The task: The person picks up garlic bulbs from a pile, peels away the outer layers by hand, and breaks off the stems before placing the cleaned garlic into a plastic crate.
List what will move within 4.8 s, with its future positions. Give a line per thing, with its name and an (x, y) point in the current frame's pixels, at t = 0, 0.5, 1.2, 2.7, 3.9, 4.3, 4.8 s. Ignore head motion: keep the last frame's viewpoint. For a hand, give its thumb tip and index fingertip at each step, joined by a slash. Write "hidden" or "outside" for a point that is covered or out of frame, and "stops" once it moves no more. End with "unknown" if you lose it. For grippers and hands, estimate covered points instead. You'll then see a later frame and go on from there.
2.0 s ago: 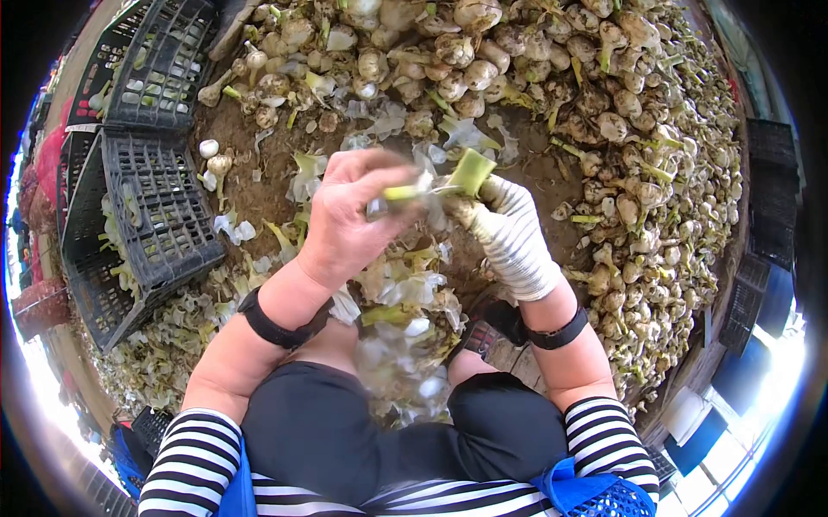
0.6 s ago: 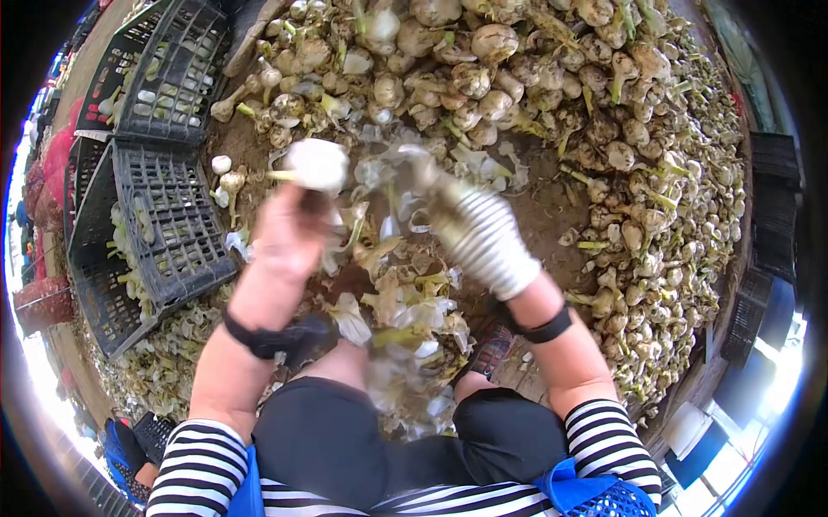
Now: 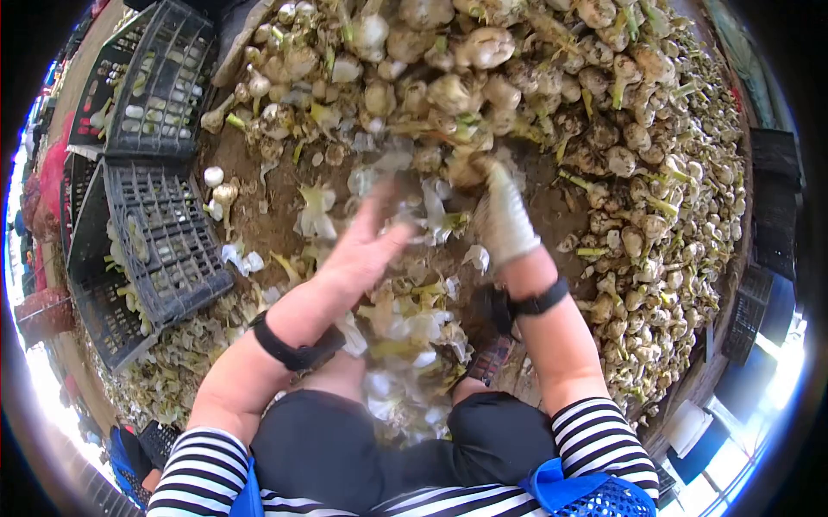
garlic bulb with short stem: (466, 165) (418, 273) (433, 265) (397, 271) (80, 247) hidden hidden
large garlic bulb with long pale stem: hidden hidden hidden hidden hidden (387, 199) (416, 273)
left hand: (405, 216)/(391, 181) (432, 311)/(432, 244) (441, 280)/(439, 248) (376, 220)/(404, 234) (96, 270)/(130, 206) (385, 224)/(367, 178) (433, 302)/(427, 239)
right hand: (474, 156)/(470, 155) (450, 252)/(450, 211) (471, 274)/(455, 234) (482, 258)/(450, 232) (426, 170)/(446, 147) (418, 220)/(419, 197) (448, 252)/(448, 215)

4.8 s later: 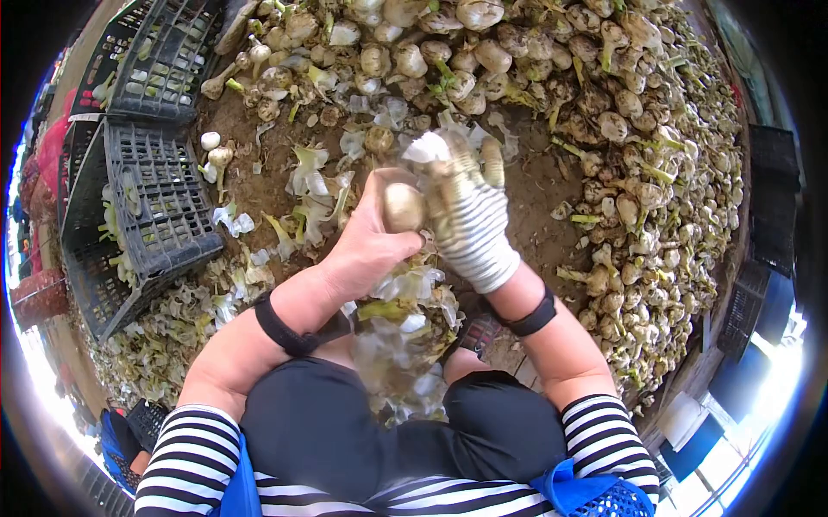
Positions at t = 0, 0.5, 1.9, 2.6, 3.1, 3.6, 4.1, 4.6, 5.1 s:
large garlic bulb with long pale stem: (402, 206) (404, 214) (402, 185) (384, 195) (396, 185) (401, 206) (395, 207) (385, 195) (388, 180)
left hand: (419, 236)/(414, 173) (433, 245)/(432, 193) (411, 202)/(405, 150) (399, 228)/(394, 155) (408, 210)/(398, 148) (411, 227)/(406, 170) (411, 224)/(400, 162) (347, 154)/(400, 165) (404, 198)/(397, 151)
right hand: (436, 189)/(435, 145) (439, 226)/(412, 191) (443, 166)/(444, 143) (425, 196)/(437, 191) (429, 195)/(433, 164) (424, 188)/(413, 177) (415, 195)/(403, 184) (428, 173)/(401, 167) (425, 173)/(427, 170)

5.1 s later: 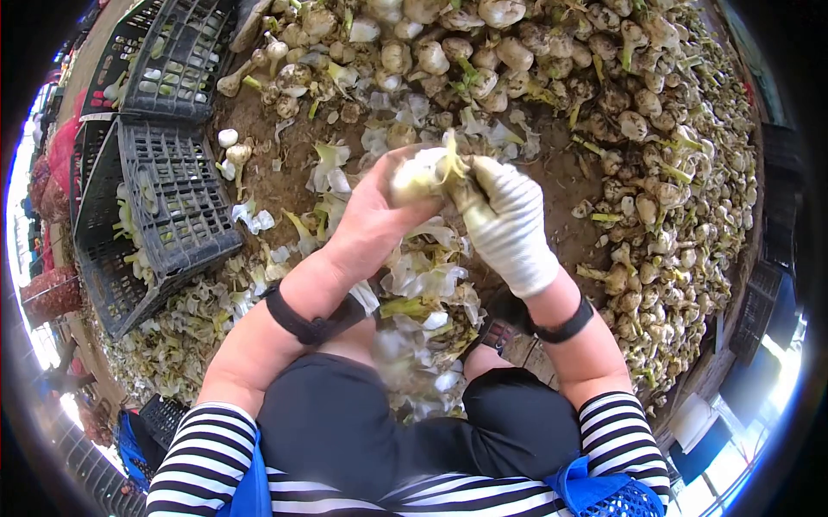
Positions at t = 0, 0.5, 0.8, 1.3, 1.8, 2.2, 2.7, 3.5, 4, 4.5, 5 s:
large garlic bulb with long pale stem: (418, 180) (396, 193) (365, 180) (363, 169) (409, 186) (432, 227) (441, 225) (435, 203) (394, 218) (109, 217) hidden
small garlic bulb with green stem: (401, 134) (401, 134) (401, 134) (401, 134) (401, 134) (401, 134) (401, 134) (401, 134) (401, 134) (401, 134) (407, 177)
left hand: (435, 197)/(426, 150) (370, 153)/(413, 164) (340, 143)/(389, 141) (333, 137)/(374, 133) (373, 209)/(382, 148) (396, 232)/(399, 218) (408, 235)/(412, 218) (386, 186)/(397, 181) (414, 260)/(401, 159) (108, 234)/(146, 178) (428, 176)/(431, 131)
right hand: (455, 173)/(456, 170) (472, 185)/(464, 162) (453, 204)/(459, 166) (404, 251)/(401, 224) (428, 199)/(406, 161) (447, 234)/(414, 199) (462, 219)/(422, 199) (447, 236)/(441, 178) (456, 152)/(443, 151) (461, 164)/(463, 151) (427, 298)/(423, 271)

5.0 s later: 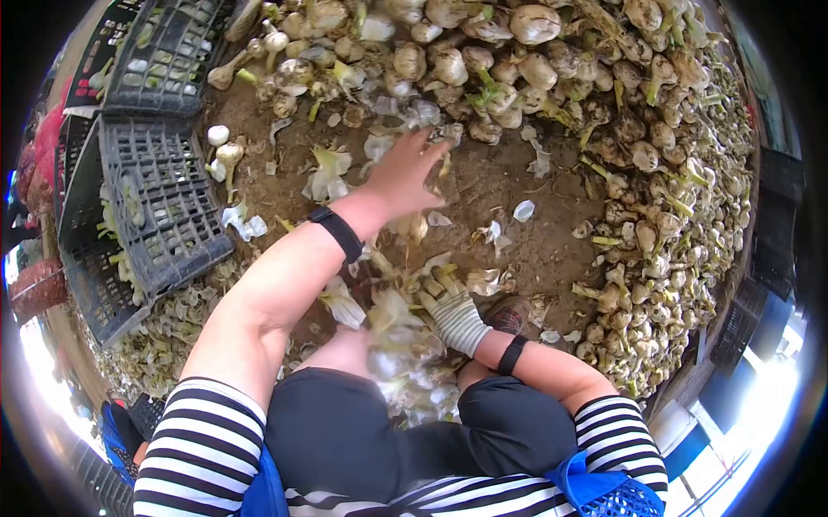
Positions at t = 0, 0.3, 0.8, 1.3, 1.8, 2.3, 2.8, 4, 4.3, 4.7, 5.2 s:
garlic bulb with thin stem: hidden hidden (324, 158) (283, 176) (243, 266) (153, 333) hidden hidden outside hidden hidden
small garlic bulb with green stem: (416, 199) (420, 219) (320, 197) (292, 220) (246, 317) (179, 402) hidden outside outside outside outside
left hand: (436, 195)/(442, 146) (420, 159)/(419, 140) (311, 149)/(316, 164) (263, 169)/(274, 175) (222, 257)/(237, 265) (130, 339)/(136, 319) unknown
right hand: (426, 314)/(423, 286) (436, 303)/(432, 292) (438, 175)/(440, 144) (416, 334)/(395, 287) (414, 355)/(429, 316) (312, 379)/(314, 361) unknown

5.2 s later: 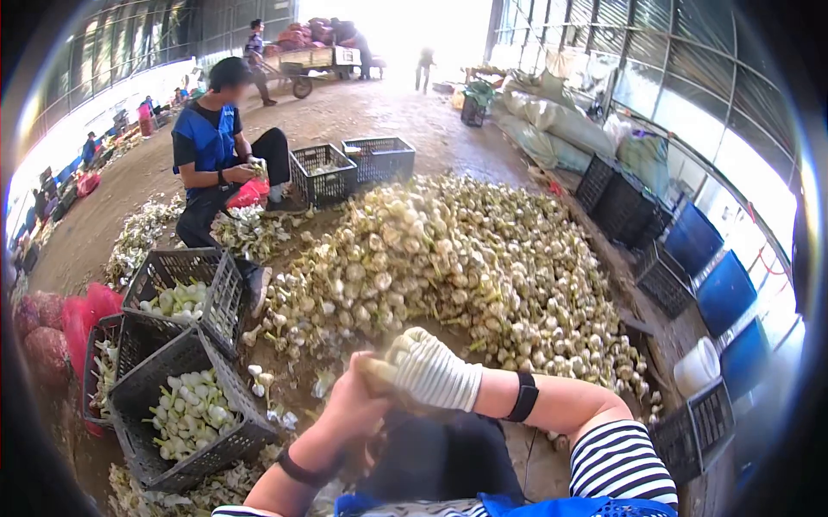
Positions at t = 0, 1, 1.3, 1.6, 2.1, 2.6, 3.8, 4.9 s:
garlic bulb with thin stem: (375, 375) (408, 308) (409, 313) (415, 324) (410, 332) (398, 319) (282, 310) hidden
small garlic bulb with green stem: (409, 425) (413, 334) (409, 344) (400, 354) hidden hidden (314, 344) (400, 332)
left hand: (397, 397)/(376, 360) (411, 304)/(408, 305) (409, 317)/(397, 310) (406, 328)/(404, 322) (403, 330)/(401, 320) (391, 331)/(391, 322) (282, 328)/(298, 318) (410, 338)/(398, 323)
right hand: (393, 386)/(363, 356) (415, 306)/(412, 306) (417, 303)/(416, 302) (421, 310)/(417, 313) (420, 328)/(420, 325) (416, 323)/(414, 311) (421, 317)/(419, 318) (402, 330)/(396, 308)

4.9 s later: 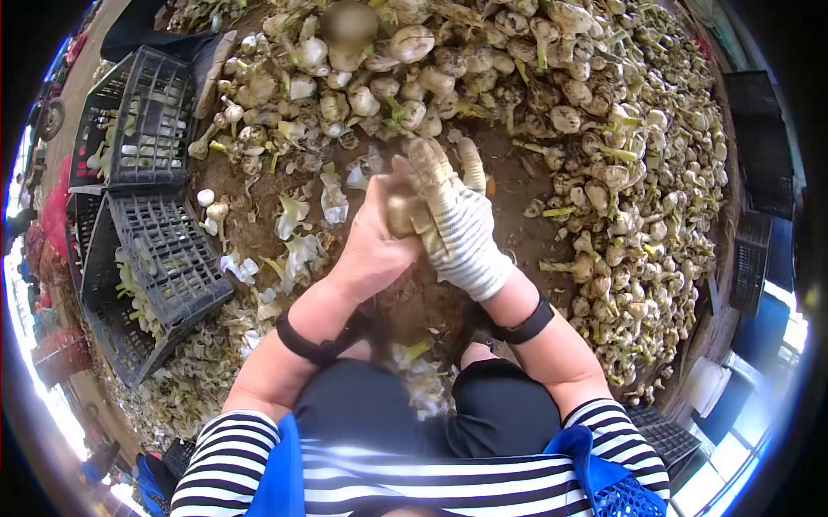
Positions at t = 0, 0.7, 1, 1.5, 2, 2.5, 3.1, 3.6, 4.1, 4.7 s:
small garlic bulb with green stem: (405, 213) (410, 212) (405, 211) (393, 206) (405, 216) (367, 184) (387, 187) (359, 186) (372, 205) hidden
left hand: (428, 233)/(410, 181) (416, 229)/(412, 190) (402, 197)/(417, 199) (379, 197)/(401, 199) (380, 219)/(383, 199) (342, 192)/(358, 181) (353, 188)/(363, 182) (337, 174)/(354, 172) (362, 173)/(375, 178) (401, 248)/(394, 202)
right hand: (416, 202)/(409, 147) (430, 220)/(416, 176) (429, 205)/(434, 153) (430, 191)/(424, 185) (443, 188)/(442, 173) (431, 212)/(427, 204) (413, 180)/(408, 180) (394, 209)/(404, 208) (422, 127)/(444, 110) (411, 196)/(404, 151)

